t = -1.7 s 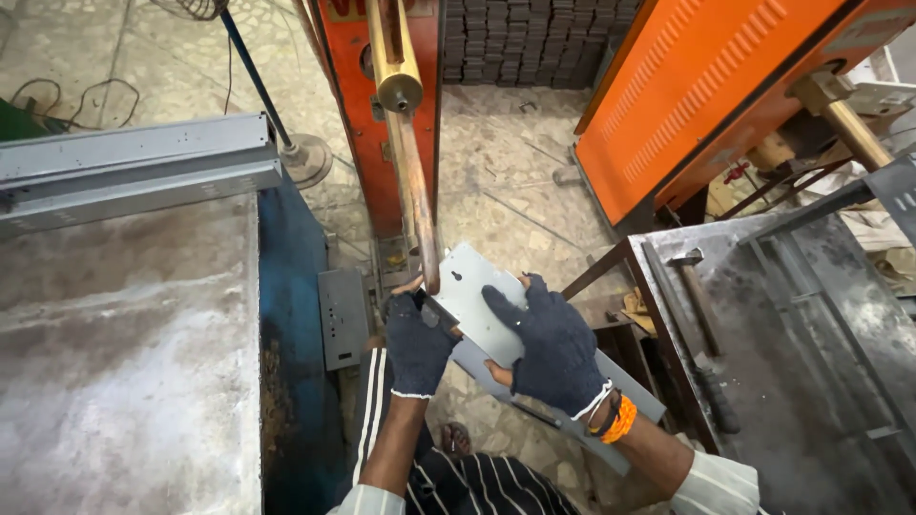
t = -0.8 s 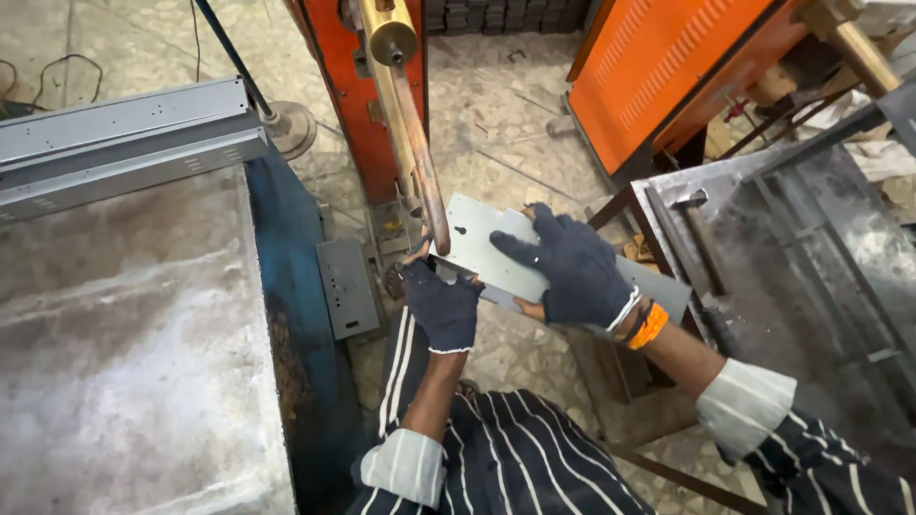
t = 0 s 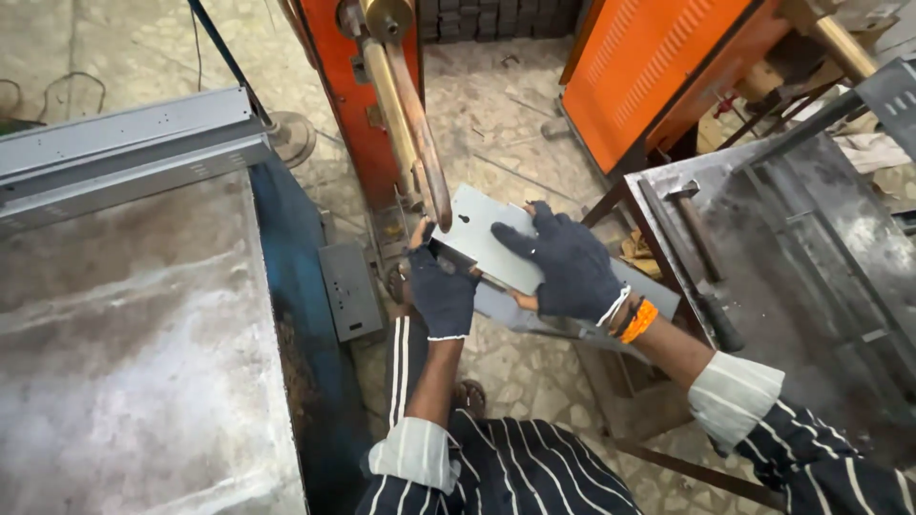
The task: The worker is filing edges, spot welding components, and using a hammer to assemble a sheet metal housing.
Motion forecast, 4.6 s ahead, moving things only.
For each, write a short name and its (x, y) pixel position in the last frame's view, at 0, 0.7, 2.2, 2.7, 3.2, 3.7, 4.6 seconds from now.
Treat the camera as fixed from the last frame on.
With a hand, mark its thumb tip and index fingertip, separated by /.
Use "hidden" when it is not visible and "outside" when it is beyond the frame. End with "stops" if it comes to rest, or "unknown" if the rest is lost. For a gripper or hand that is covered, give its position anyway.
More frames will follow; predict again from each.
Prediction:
grey sheet metal housing frame: (537, 279) (528, 304) (524, 337) (559, 388) (571, 369) (593, 346) (543, 342)
small flat metal strip: (452, 255) (448, 259) hidden (446, 300) (470, 290) (576, 286) (544, 300)
left hand: (481, 266)/(426, 223) (476, 271)/(437, 224) (463, 313)/(432, 251) (439, 323)/(437, 309) (456, 300)/(460, 310) (558, 302)/(554, 299) (529, 334)/(533, 304)
right hand: (514, 291)/(495, 228) (507, 316)/(502, 242) (482, 340)/(511, 246) (515, 385)/(546, 298) (637, 434)/(718, 309) (771, 368)/(870, 315) (605, 372)/(616, 352)

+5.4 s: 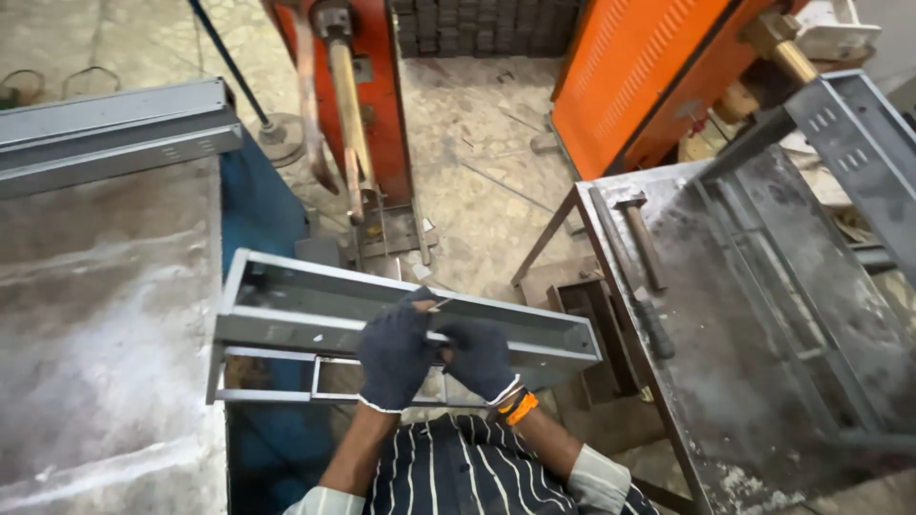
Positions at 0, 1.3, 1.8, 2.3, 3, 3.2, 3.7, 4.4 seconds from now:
grey sheet metal housing frame: (401, 329) (350, 404) (319, 378) (297, 289) (289, 264) (289, 267) (295, 275) (301, 257)
small flat metal strip: (435, 305) (346, 304) (292, 281) (282, 194) (266, 171) (267, 176) (301, 225) (371, 183)
left hand: (429, 327)/(432, 305) (319, 306)/(338, 327) (262, 289)/(287, 307) (252, 196)/(274, 216) (240, 177)/(255, 183) (240, 181)/(260, 190) (280, 235)/(283, 244) (306, 205)/(301, 178)
right hand: (434, 344)/(436, 333) (441, 372)/(434, 343) (398, 311)/(394, 276) (333, 259)/(366, 176) (327, 231)/(346, 161) (328, 229)/(352, 162) (328, 228)/(336, 211) (397, 185)/(391, 170)

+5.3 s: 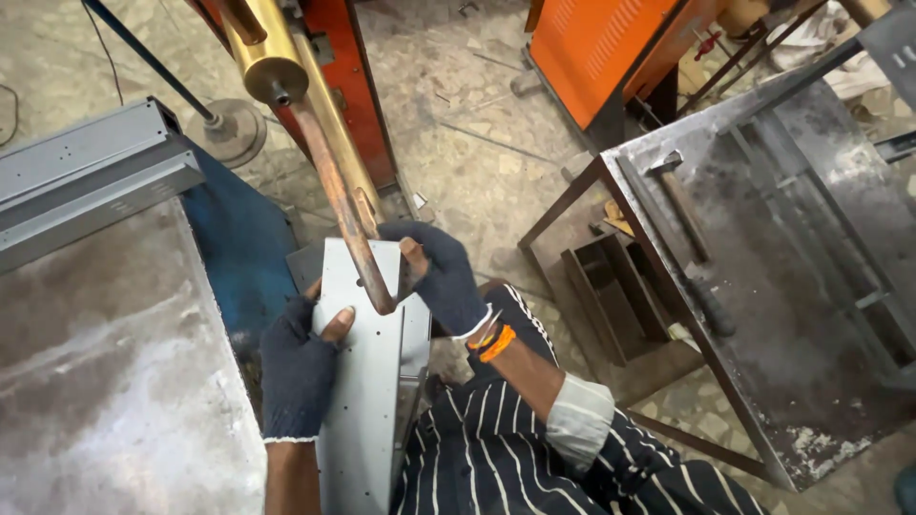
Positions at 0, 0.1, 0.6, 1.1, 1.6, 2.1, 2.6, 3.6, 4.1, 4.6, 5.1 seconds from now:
grey sheet metal housing frame: (364, 383) (361, 381) (365, 382) (367, 388) (360, 400) (358, 409) (354, 418) (356, 410) (355, 413) (354, 411) (356, 398)
left hand: (349, 312)/(330, 281) (345, 313)/(327, 281) (347, 312)/(331, 281) (357, 312)/(337, 279) (346, 326)/(330, 292) (342, 333)/(325, 300) (340, 338)/(320, 308) (340, 338)/(321, 308) (342, 337)/(320, 308) (344, 340)/(331, 309) (343, 318)/(324, 286)
right hand: (400, 240)/(386, 232) (399, 240)/(382, 236) (401, 243)/(384, 235) (402, 321)/(405, 238) (389, 328)/(401, 254) (387, 329)/(394, 260) (395, 326)/(388, 260) (398, 272)/(386, 256) (382, 332)/(382, 264) (386, 332)/(393, 269) (390, 314)/(391, 248)

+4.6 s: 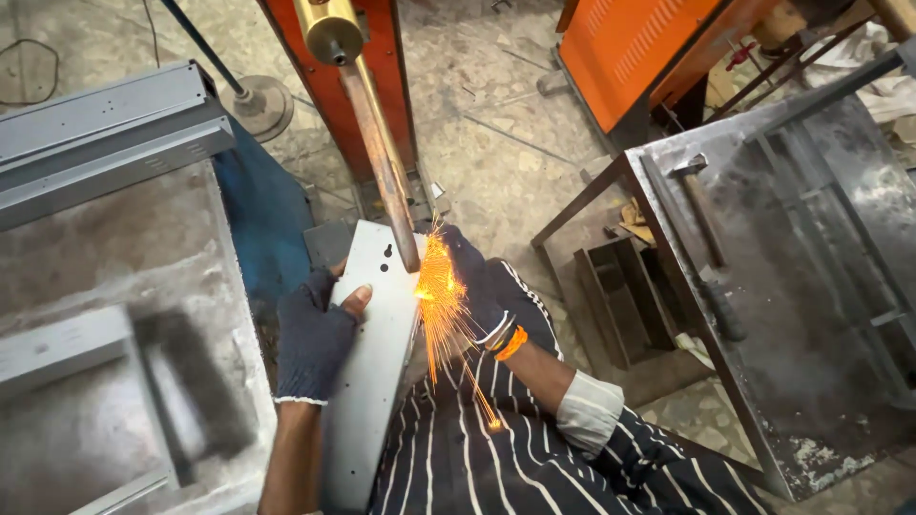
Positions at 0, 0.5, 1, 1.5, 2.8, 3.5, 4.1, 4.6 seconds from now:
grey sheet metal housing frame: (369, 360) (372, 348) (334, 344) (313, 342) (471, 418) (591, 391) (606, 313) (877, 348)
small flat metal strip: hidden hidden hidden hidden hidden (694, 334) (695, 249) (592, 200)
left hand: (365, 292)/(353, 263) (365, 270)/(349, 239) (339, 256)/(324, 245) (336, 253)/(320, 243) (480, 303)/(484, 321) (674, 335)/(647, 333) (697, 258)/(678, 267) (609, 202)/(603, 214)
right hand: (405, 289)/(416, 228) (410, 272)/(417, 207) (448, 298)/(421, 235) (427, 319)/(406, 244) (588, 342)/(587, 336) (742, 346)/(735, 334) (663, 398)/(687, 399) (862, 296)/(915, 306)

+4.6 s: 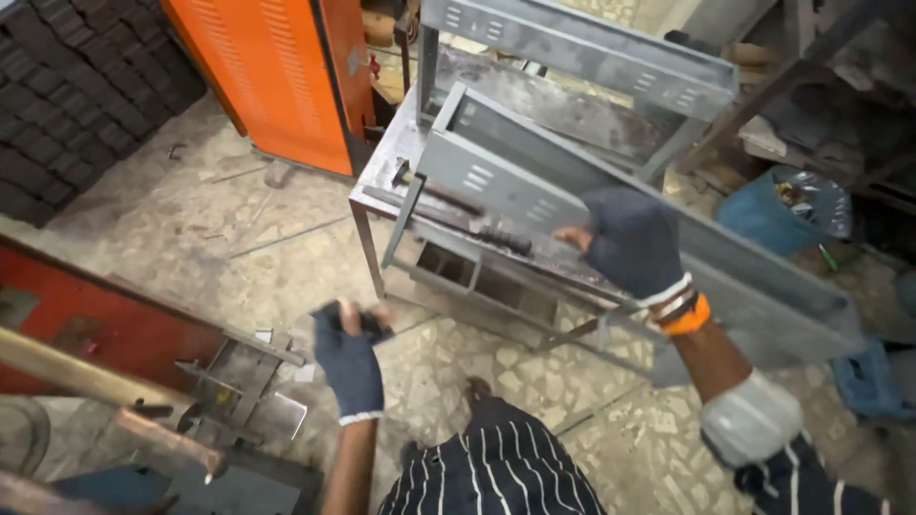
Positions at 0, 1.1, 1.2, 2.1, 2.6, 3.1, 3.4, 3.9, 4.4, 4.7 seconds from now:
grey sheet metal housing frame: (601, 250) (584, 96) (584, 96) (578, 90) (588, 82) (588, 70) (565, 89) stops
grey sheet metal housing frame: (572, 79) (572, 79) (572, 79) (596, 23) outside outside outside outside outside hidden
small flat metal strip: (332, 315) (380, 267) (387, 256) (403, 260) (392, 284) (397, 280) (397, 267) (389, 284) (338, 396) outside
long flat file with black handle: (447, 222) (447, 222) (447, 222) (447, 222) (447, 222) (447, 222) (447, 222) (447, 222) (442, 232) (330, 321)
left hand: (344, 307)/(354, 312) (392, 251)/(398, 266) (401, 241)/(404, 255) (420, 245)/(422, 263) (408, 268)/(412, 286) (414, 265)/(416, 283) (410, 252)/(422, 268) (394, 270)/(412, 269) (351, 385)/(362, 375) outside
right hand: (553, 237)/(585, 216) (504, 106)/(506, 79) (496, 153)/(491, 124) (518, 159)/(521, 109) (526, 150)/(526, 98) (526, 144)/(527, 90) (491, 152)/(504, 125) (458, 207)/(455, 176) (464, 254)/(467, 245) (398, 334)/(387, 314)

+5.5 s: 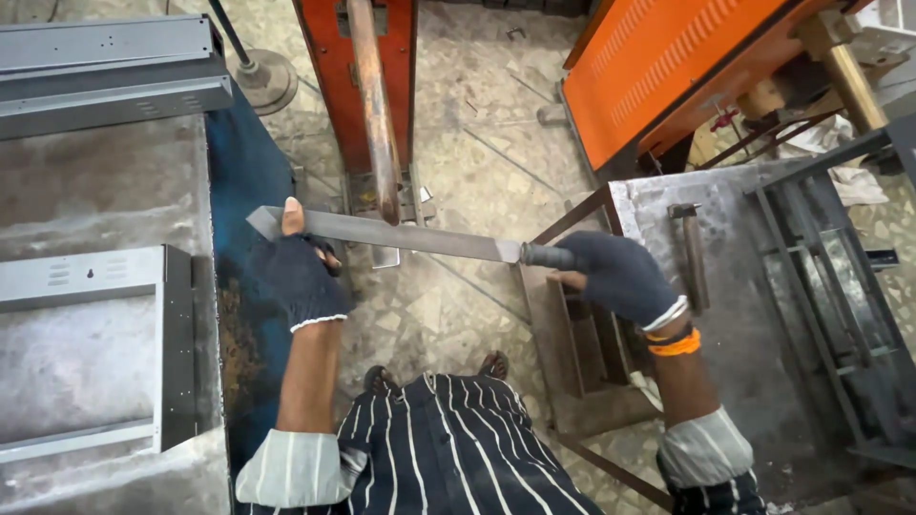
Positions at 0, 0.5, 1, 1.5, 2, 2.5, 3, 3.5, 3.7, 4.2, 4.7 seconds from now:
small flat metal strip: (265, 223) (154, 226) (185, 206) (205, 243) (193, 259) (213, 229) (169, 228) (484, 259) (532, 258) (562, 234) (576, 232)
long flat file with black handle: (422, 240) (345, 243) (378, 232) (402, 255) (387, 256) (404, 238) (366, 241) (585, 292) (661, 269) (677, 243) (673, 231)
left hand: (292, 205)/(301, 227) (189, 210)/(202, 236) (237, 205)/(228, 229) (222, 214)/(217, 232) (218, 239)/(228, 269) (236, 208)/(233, 235) (199, 207)/(203, 220) (504, 267)/(507, 272) (550, 267)/(552, 275) (582, 242)/(581, 249) (595, 241)/(589, 254)
right hand: (558, 280)/(559, 253) (483, 270)/(486, 245) (507, 267)/(508, 247) (523, 276)/(529, 255) (513, 272)/(518, 252) (525, 259)/(531, 238) (492, 277)/(502, 247) (599, 346)/(609, 334) (649, 314)/(664, 311) (667, 275)/(679, 271) (663, 263)/(674, 265)

